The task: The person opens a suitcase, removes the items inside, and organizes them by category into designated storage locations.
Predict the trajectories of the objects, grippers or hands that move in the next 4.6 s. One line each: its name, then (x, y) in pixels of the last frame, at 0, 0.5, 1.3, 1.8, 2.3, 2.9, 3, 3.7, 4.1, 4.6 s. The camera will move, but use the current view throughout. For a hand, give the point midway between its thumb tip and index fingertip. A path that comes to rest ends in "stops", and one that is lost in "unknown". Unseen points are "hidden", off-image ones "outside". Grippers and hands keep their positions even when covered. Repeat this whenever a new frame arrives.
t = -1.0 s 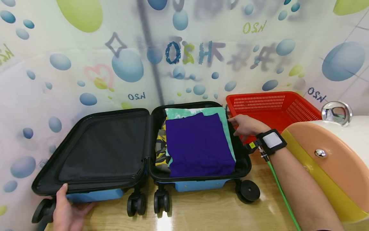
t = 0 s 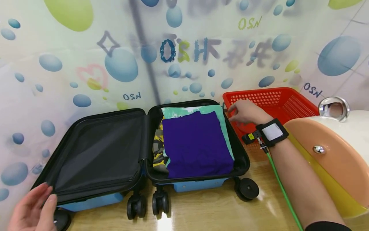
folded purple garment: (197, 145) (197, 145) (197, 145) (197, 144) (198, 142) (194, 140) (193, 140) (203, 122) (221, 103) hidden
right hand: (232, 117) (214, 114) (203, 118) (199, 122) (205, 117) (204, 117) (205, 117) (219, 101) (241, 85) unknown

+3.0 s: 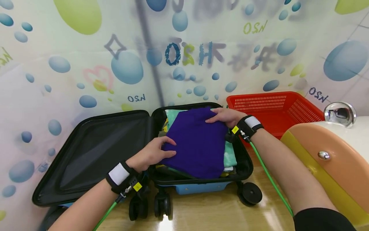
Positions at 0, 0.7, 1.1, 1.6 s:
folded purple garment: (197, 142) (206, 124) (225, 106) hidden
left hand: (180, 149) (189, 130) (204, 111) unknown
right hand: (208, 120) (223, 104) (246, 88) unknown

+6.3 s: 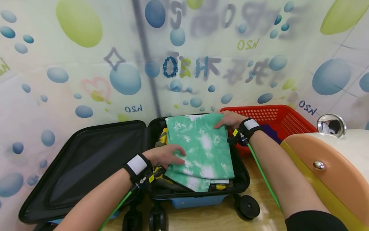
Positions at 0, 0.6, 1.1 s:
green tie-dye garment: (199, 150) (202, 141) (208, 133)
left hand: (189, 159) (190, 153) (195, 142)
right hand: (217, 126) (220, 115) (231, 104)

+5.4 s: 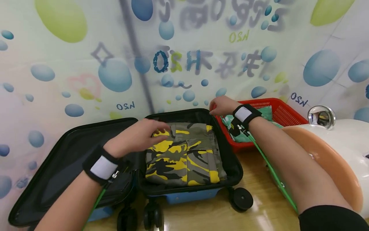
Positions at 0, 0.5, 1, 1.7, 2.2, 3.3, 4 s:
yellow and gray camouflage garment: (184, 155) (184, 155) (184, 153) (183, 151) (183, 149) (187, 143) (192, 132)
left hand: (175, 136) (161, 172) (162, 171) (167, 169) (166, 163) (169, 151) (171, 135)
right hand: (216, 114) (201, 127) (201, 130) (200, 130) (201, 129) (210, 123) (219, 109)

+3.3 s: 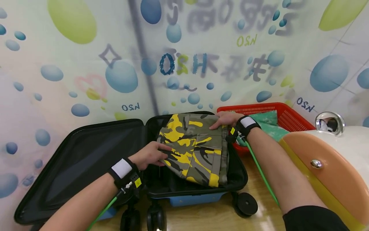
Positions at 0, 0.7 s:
yellow and gray camouflage garment: (194, 148) (199, 136)
left hand: (174, 154) (176, 138)
right hand: (215, 126) (224, 113)

